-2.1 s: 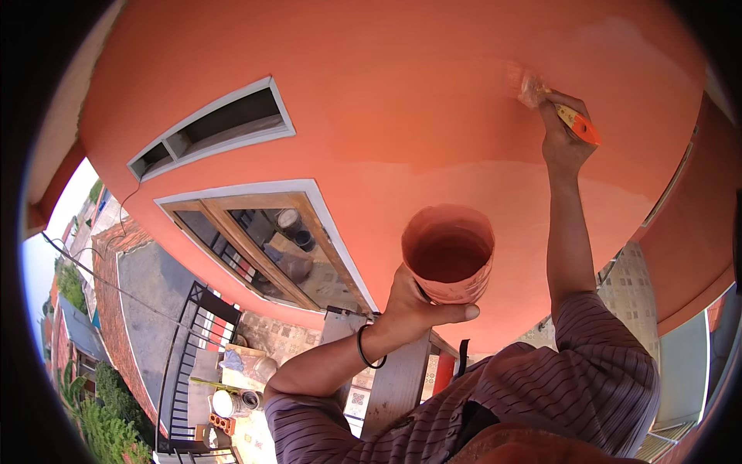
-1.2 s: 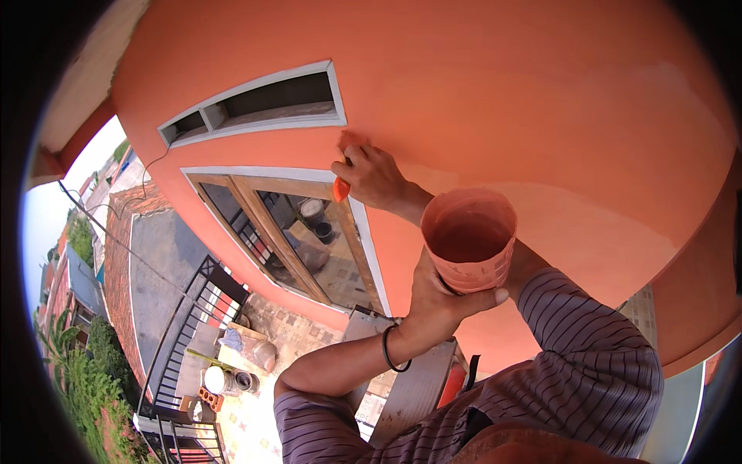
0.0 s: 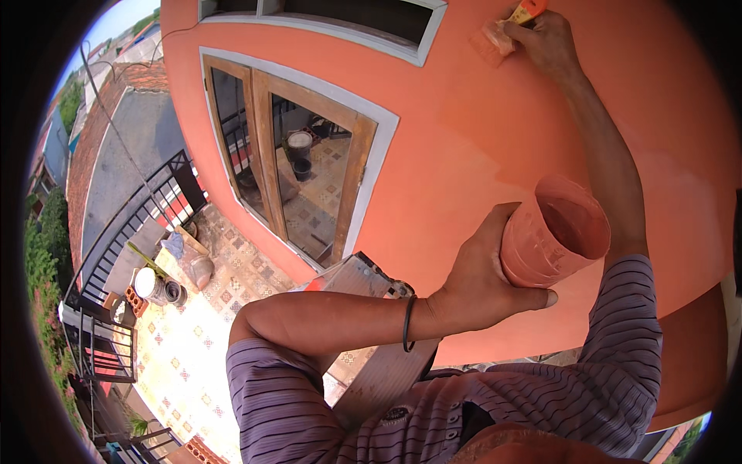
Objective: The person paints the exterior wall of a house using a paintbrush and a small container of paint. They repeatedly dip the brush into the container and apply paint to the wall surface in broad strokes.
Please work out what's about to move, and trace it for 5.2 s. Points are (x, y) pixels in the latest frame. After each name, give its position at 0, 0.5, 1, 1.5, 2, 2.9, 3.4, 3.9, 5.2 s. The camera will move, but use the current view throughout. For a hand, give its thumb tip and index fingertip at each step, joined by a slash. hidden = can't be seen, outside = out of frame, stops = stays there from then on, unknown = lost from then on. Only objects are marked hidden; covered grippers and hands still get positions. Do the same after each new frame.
small plastic paint cup: (554, 234) (564, 236) (568, 245) (566, 251) (565, 238) (565, 229) (565, 228) (569, 230) (529, 264)
paintbrush with orange-tipped handle: (510, 26) (464, 120) (520, 39) (464, 50) (424, 114) (472, 7) outside (415, 141) hidden
left hand: (553, 299)/(530, 210) (554, 312)/(546, 221) (555, 320)/(549, 227) (554, 322)/(546, 237) (560, 310)/(544, 220) (560, 304)/(542, 218) (561, 300)/(542, 217) (559, 304)/(545, 222) (524, 322)/(520, 241)
right hand: (505, 24)/(507, 22) (469, 106)/(465, 107) (524, 32)/(518, 26) (454, 60)/(457, 53) (430, 103)/(430, 106) (471, 0)/outside outside (419, 134)/(420, 138) (518, 275)/(509, 264)

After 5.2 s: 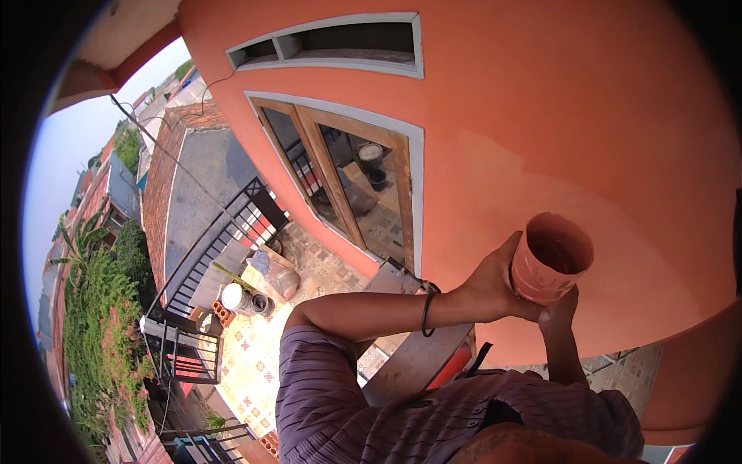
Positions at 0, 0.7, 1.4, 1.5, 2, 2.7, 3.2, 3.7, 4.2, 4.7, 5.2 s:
small plastic paint cup: (552, 258) (571, 290) (562, 308) (562, 308) (560, 308) (559, 311) (562, 310) (563, 316) (559, 314) stops
left hand: (544, 320)/(544, 234) (553, 337)/(561, 266) (414, 35)/(409, 49) (417, 35)/(415, 50) (420, 38)/(416, 50) (424, 50)/(416, 51) (422, 78)/(410, 60) (409, 283)/(416, 245) (379, 290)/(391, 256) (382, 112)/(387, 127) (417, 55)/(413, 48)
right hand: (565, 268)/(557, 257) (577, 291)/(559, 274) (589, 304)/(560, 289) (591, 304)/(562, 289) (588, 305)/(561, 289) (584, 305)/(563, 291) (586, 307)/(565, 292) (590, 311)/(566, 295) (586, 309)/(560, 293) (578, 301)/(555, 289) (571, 301)/(554, 289)

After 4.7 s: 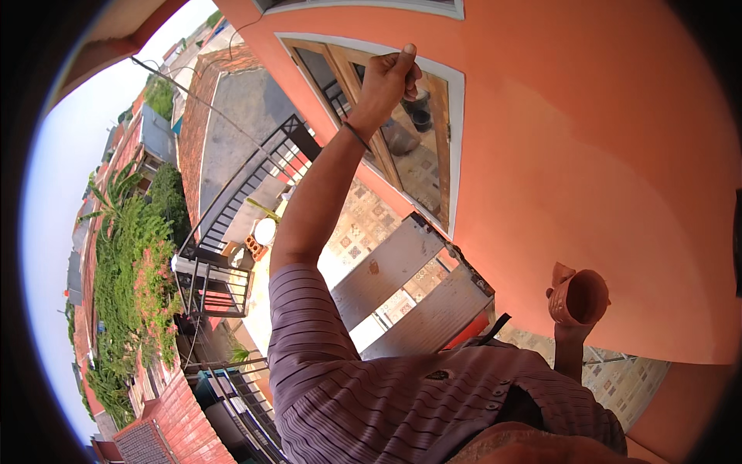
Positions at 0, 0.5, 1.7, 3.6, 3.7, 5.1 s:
paintbrush with orange-tipped handle: (561, 275) (563, 272) (562, 271) (597, 297) stops
left hand: (415, 54)/(421, 70) outside outside (487, 103)/(489, 122) (504, 137)/(502, 156) outside
right hand: (604, 295)/(584, 274) (597, 292)/(583, 273) (592, 287)/(579, 271) (587, 291)/(578, 278) (587, 290)/(578, 278) (590, 284)/(580, 277)

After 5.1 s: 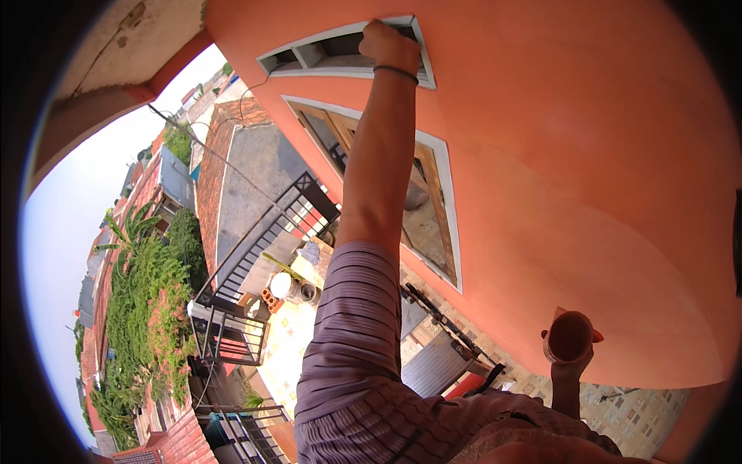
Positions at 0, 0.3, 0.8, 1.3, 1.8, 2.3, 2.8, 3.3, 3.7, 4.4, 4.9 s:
small plastic paint cup: (569, 338) (569, 341) (567, 338) (565, 335) (557, 343) (546, 354) (554, 378) (560, 318) (546, 333) (543, 337) (546, 349)
paintbrush with orange-tipped handle: (596, 335) (595, 339) (595, 336) (597, 332) (600, 342) (623, 285) (639, 205) (670, 93) (627, 130) (673, 203) (672, 116)
left hand: (369, 17)/(377, 20) (372, 19)/(385, 18) (374, 23)/(382, 26) (511, 267)/(512, 248) (543, 384)/(560, 304) (519, 400)/(553, 329) (514, 419)/(562, 352) (532, 372)/(550, 289) (519, 382)/(551, 304) (516, 384)/(552, 309) (513, 391)/(556, 321)
right hand: (587, 329)/(576, 324) (586, 330)/(578, 329) (588, 326)/(579, 329) (587, 321)/(579, 326) (587, 336)/(575, 330) (575, 334)/(576, 320) (637, 208)/(643, 194) (640, 71)/(648, 67) (611, 118)/(617, 105) (661, 180)/(660, 176) (679, 111)/(674, 108)

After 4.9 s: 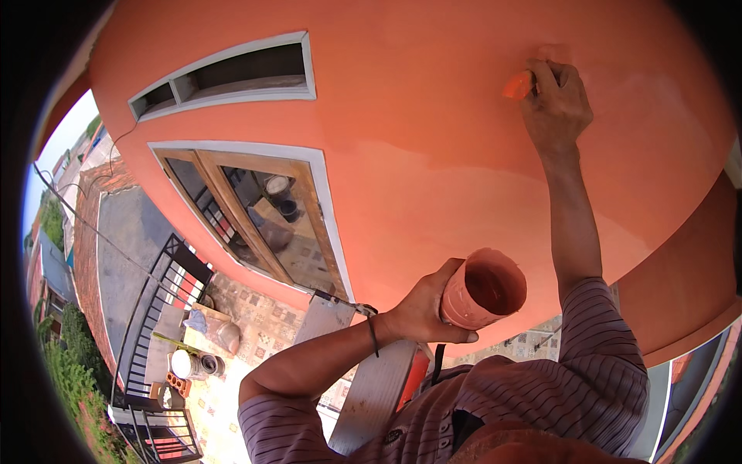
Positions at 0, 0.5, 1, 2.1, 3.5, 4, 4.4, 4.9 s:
small plastic paint cup: (482, 289) (449, 265) (449, 266) (443, 263) (446, 263) (440, 260) (452, 259) (455, 261)
paintbrush with orange-tipped handle: (529, 77) (353, 64) (504, 60) (541, 132) (466, 37) (424, 8) (519, 38) (441, 13)
left hand: (474, 337)/(477, 264) (467, 317)/(446, 243) (462, 314)/(443, 243) (460, 310)/(443, 244) (459, 310)/(441, 242) (458, 305)/(435, 238) (465, 306)/(444, 240) (465, 308)/(444, 241)
right hand: (535, 72)/(530, 70) (359, 56)/(356, 56) (484, 48)/(491, 47) (542, 123)/(541, 118) (468, 27)/(464, 26) (408, 3)/(413, 2) (494, 30)/(491, 26) (443, 31)/(445, 22)

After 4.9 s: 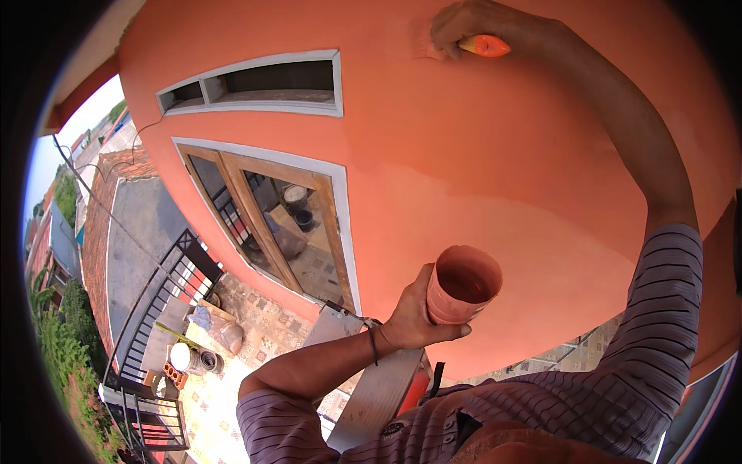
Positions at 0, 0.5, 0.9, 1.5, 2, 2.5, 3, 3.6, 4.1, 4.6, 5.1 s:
small plastic paint cup: (463, 284) (452, 285) (440, 280) (451, 281) (443, 283) (442, 282) (474, 306) (482, 296) (451, 288) (423, 283) (418, 280)
paintbrush with orange-tipped handle: (466, 44) (594, 90) (655, 145) (623, 133) (577, 81) (664, 150) (638, 202) (553, 228) (542, 300) (510, 332) (507, 334)
left hand: (469, 329)/(454, 264) (462, 331)/(450, 267) (455, 327)/(442, 267) (462, 326)/(454, 264) (454, 329)/(447, 269) (454, 330)/(447, 271) (471, 355)/(470, 284) (477, 348)/(469, 273) (463, 338)/(451, 274) (430, 324)/(416, 263) (422, 320)/(411, 260)
right hand: (467, 62)/(469, 53) (581, 103)/(586, 99) (647, 152)/(654, 152) (620, 123)/(619, 124) (553, 68)/(557, 70) (653, 140)/(655, 138) (617, 180)/(621, 181) (537, 215)/(543, 216) (559, 294)/(553, 291) (523, 326)/(514, 326) (524, 330)/(513, 331)

